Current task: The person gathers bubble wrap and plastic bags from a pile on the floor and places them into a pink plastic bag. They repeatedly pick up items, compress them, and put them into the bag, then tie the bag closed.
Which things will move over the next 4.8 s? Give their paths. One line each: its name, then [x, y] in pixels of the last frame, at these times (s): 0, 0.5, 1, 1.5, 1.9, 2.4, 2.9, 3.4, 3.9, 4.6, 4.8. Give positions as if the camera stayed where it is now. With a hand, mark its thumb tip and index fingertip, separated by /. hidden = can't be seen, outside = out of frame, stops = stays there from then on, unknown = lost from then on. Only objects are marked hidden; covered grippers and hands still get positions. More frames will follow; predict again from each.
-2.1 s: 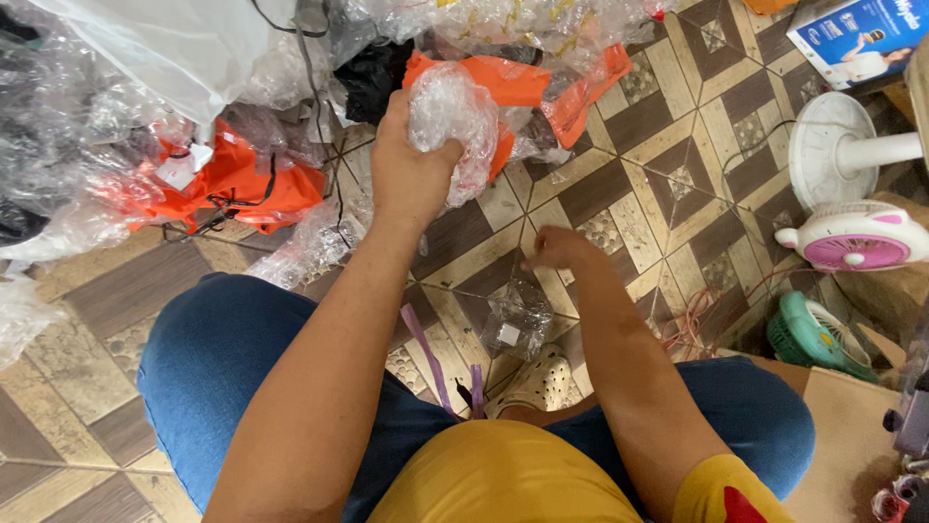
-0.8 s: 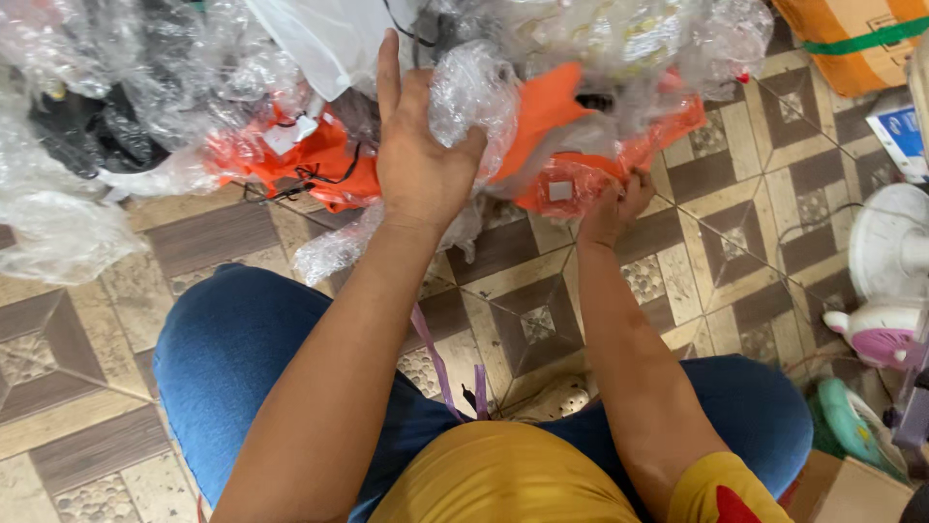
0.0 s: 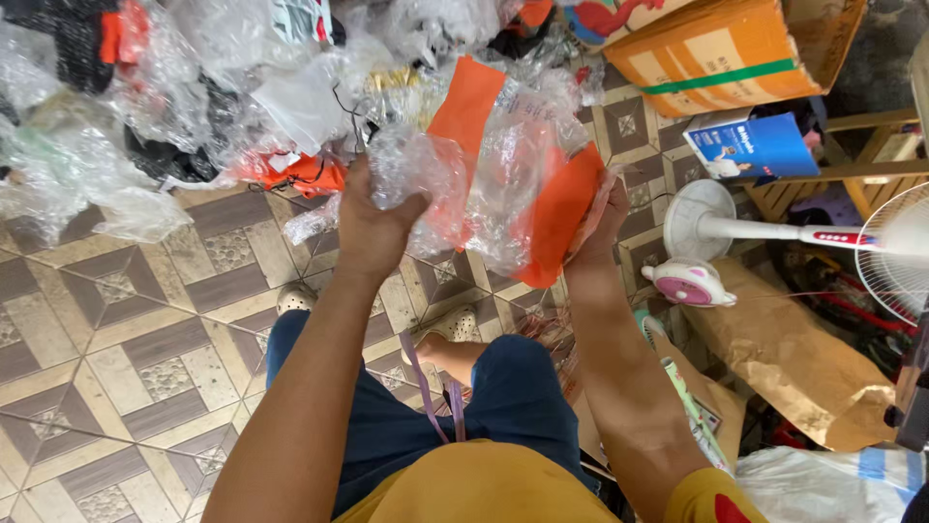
wad of clear bubble wrap: [414, 177] [559, 210] [554, 271] [465, 301] [496, 226] [498, 212] [427, 242] [214, 268] [268, 349] outside outside
orange plastic bag bunched with clear plastic: [515, 182] [807, 287] outside [697, 353] [674, 416] [674, 471] [577, 508] [796, 414] [888, 365] [742, 331] [687, 389]
left hand: [425, 199]/[390, 154] [551, 256]/[535, 143] [575, 310]/[553, 208] [463, 284]/[433, 230] [515, 236]/[475, 177] [480, 216]/[444, 128] [451, 249]/[414, 190] [255, 298]/[21, 153] [333, 362]/[120, 294] outside outside
right hand: [604, 170]/[579, 163] [697, 176]/[655, 150] [619, 253]/[587, 182] [746, 127]/[714, 73] [544, 271]/[584, 145] [565, 233]/[562, 173] [507, 256]/[497, 187] [637, 185]/[724, 71] [705, 167]/[828, 41] [642, 184]/[719, 67] [598, 222]/[654, 140]

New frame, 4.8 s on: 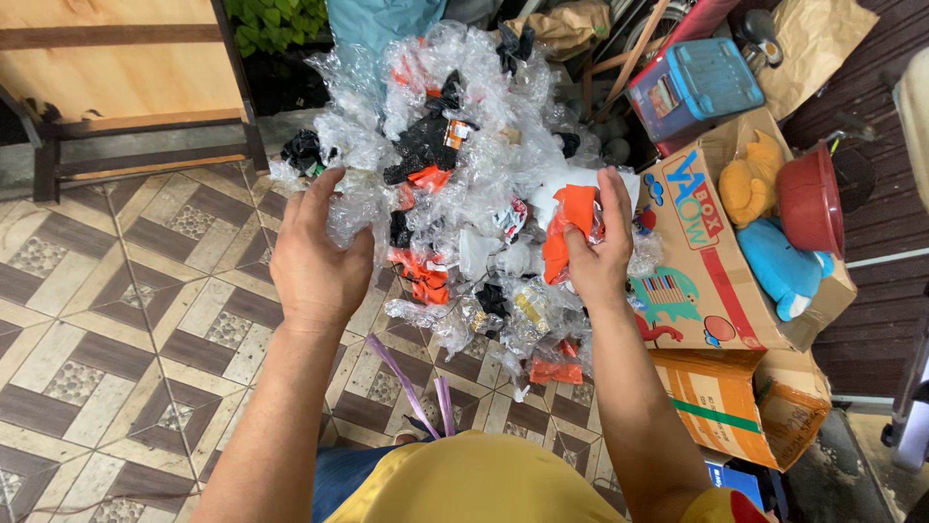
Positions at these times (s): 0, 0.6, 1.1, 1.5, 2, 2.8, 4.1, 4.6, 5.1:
wad of clear bubble wrap: [356, 212] [138, 248] outside outside outside outside hidden hidden hidden
orange plastic bag bunched with clear plastic: [572, 230] [466, 198] [381, 158] [291, 126] [78, 107] outside hidden hidden hidden
left hand: [364, 233]/[341, 176] [159, 261]/[72, 184] [33, 264]/outside outside outside unknown
right hand: [570, 225]/[596, 175] [472, 198]/[506, 129] [394, 156]/[420, 68] [296, 126]/[274, 34] [108, 108]/outside outside unknown

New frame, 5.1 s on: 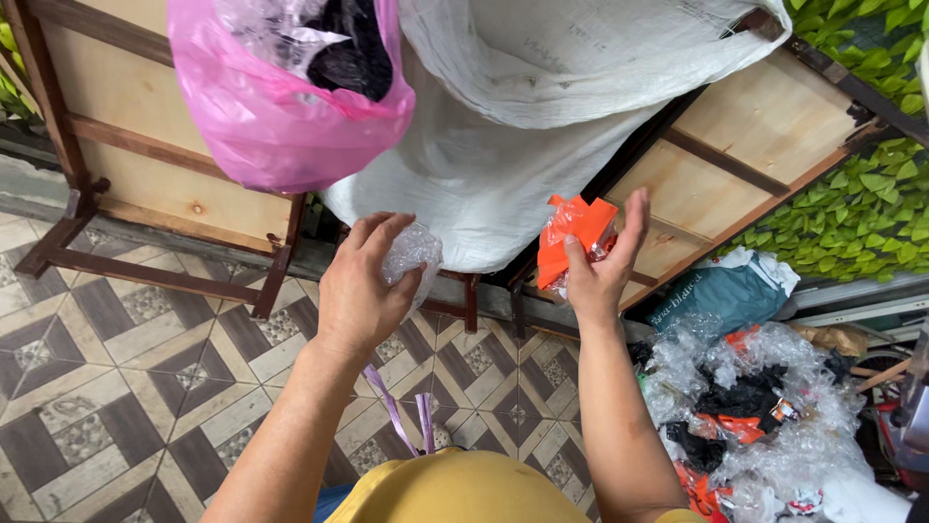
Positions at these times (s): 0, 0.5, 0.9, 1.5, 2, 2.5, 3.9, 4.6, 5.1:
wad of clear bubble wrap: [412, 256] [199, 196] outside outside outside outside outside hidden hidden
orange plastic bag bunched with clear plastic: [575, 238] [517, 188] [504, 94] outside hidden hidden hidden outside outside
pink plastic bag: [290, 90] [290, 90] [290, 90] [360, 46] [423, 72] [415, 84] [417, 97] [424, 109] [410, 98]
left hand: [420, 272]/[404, 208] [211, 197]/[177, 181] outside outside outside outside outside outside outside
right hand: [572, 235]/[632, 194] [507, 182]/[557, 134] [486, 83]/[571, 38] outside outside outside outside outside [294, 46]/[338, 42]

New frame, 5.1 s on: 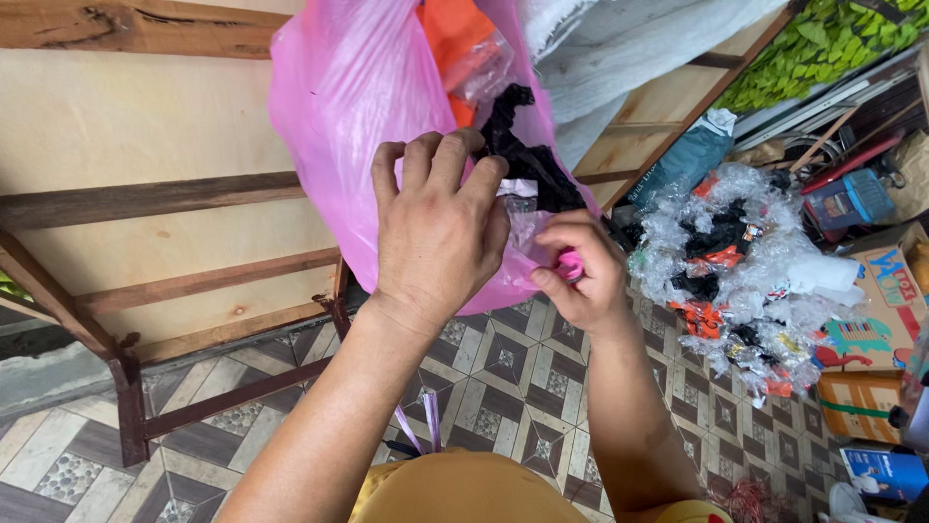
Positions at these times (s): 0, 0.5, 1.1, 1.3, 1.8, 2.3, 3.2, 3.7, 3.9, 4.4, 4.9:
pink plastic bag: [414, 145] [379, 182] [379, 182] [379, 182] [379, 182] hidden hidden hidden hidden hidden hidden
left hand: [491, 205]/[496, 167] [679, 314]/[697, 287] [738, 334]/[742, 320] [735, 328]/[741, 316] [744, 327]/[751, 316] [788, 346]/[796, 337] [830, 351]/[835, 341] [828, 301]/[833, 296] [821, 297]/[829, 287] [841, 294]/[847, 288] [854, 297]/[855, 295]
right hand: [532, 269]/[544, 239] [697, 335]/[709, 311] [811, 392]/[828, 383] [811, 401]/[833, 392] [801, 434]/[824, 429] [850, 448]/[861, 446] [886, 444]/[903, 441] [872, 392]/[893, 389] [866, 385]/[888, 384] [882, 368]/[893, 363] [898, 363]/[909, 359]

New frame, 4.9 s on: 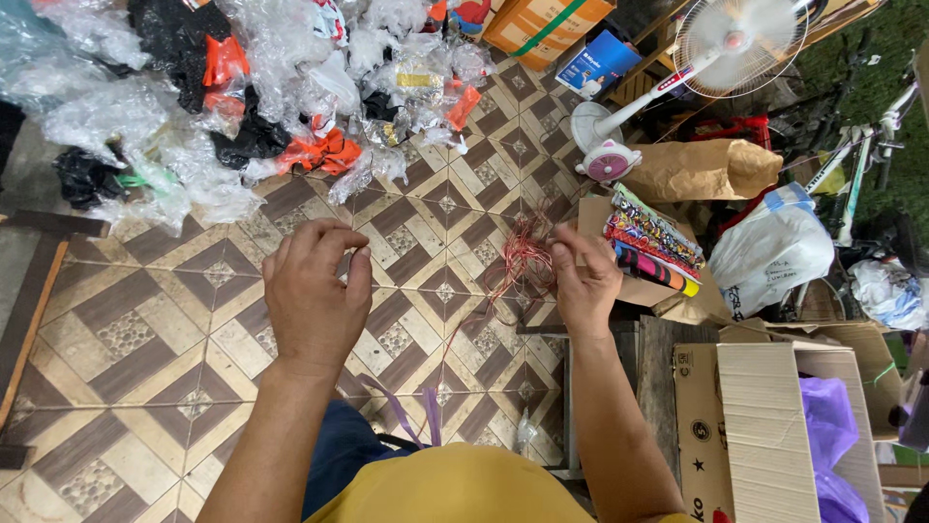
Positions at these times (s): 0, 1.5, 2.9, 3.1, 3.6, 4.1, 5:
left hand: [362, 253]/[360, 241] outside outside outside outside outside outside
right hand: [552, 247]/[562, 228] outside outside outside outside outside outside

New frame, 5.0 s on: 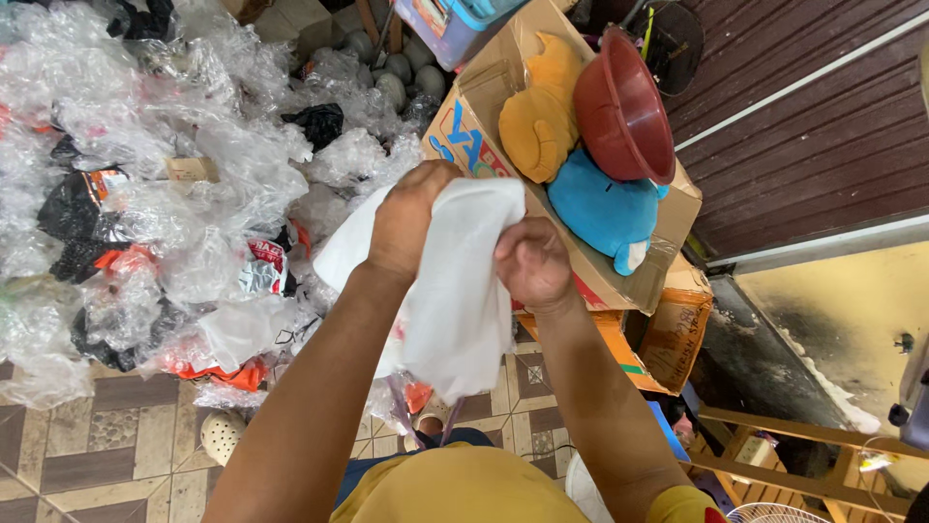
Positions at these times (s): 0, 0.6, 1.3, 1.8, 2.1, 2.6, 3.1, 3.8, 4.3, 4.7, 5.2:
white foam wrapping sheet: [443, 276] [423, 239] [450, 221] [506, 283] [534, 216] [452, 257] [467, 221] [421, 283] [261, 289] [266, 301] [305, 314]
loose piece of clear bubble wrap: [474, 249] [474, 249] [474, 249] [474, 249] [474, 249] [474, 249] [474, 249] [474, 249] [474, 249] [422, 253] [432, 242]
left hand: [453, 198]/[451, 162] [477, 219]/[455, 164] [480, 263]/[483, 183] [475, 231]/[461, 193] [422, 233]/[390, 169] [468, 265]/[416, 195] [464, 308]/[447, 210] [437, 317]/[415, 254] [272, 320]/[227, 282] [268, 325]/[228, 295] [316, 340]/[270, 309]
right hand: [529, 238]/[503, 237] [480, 239]/[486, 203] [475, 243]/[477, 209] [497, 265]/[493, 207] [523, 211]/[532, 175] [454, 258]/[446, 232] [471, 243]/[469, 217] [437, 276]/[412, 240] [425, 293]/[423, 247] [435, 246]/[432, 233] [457, 247]/[451, 229]

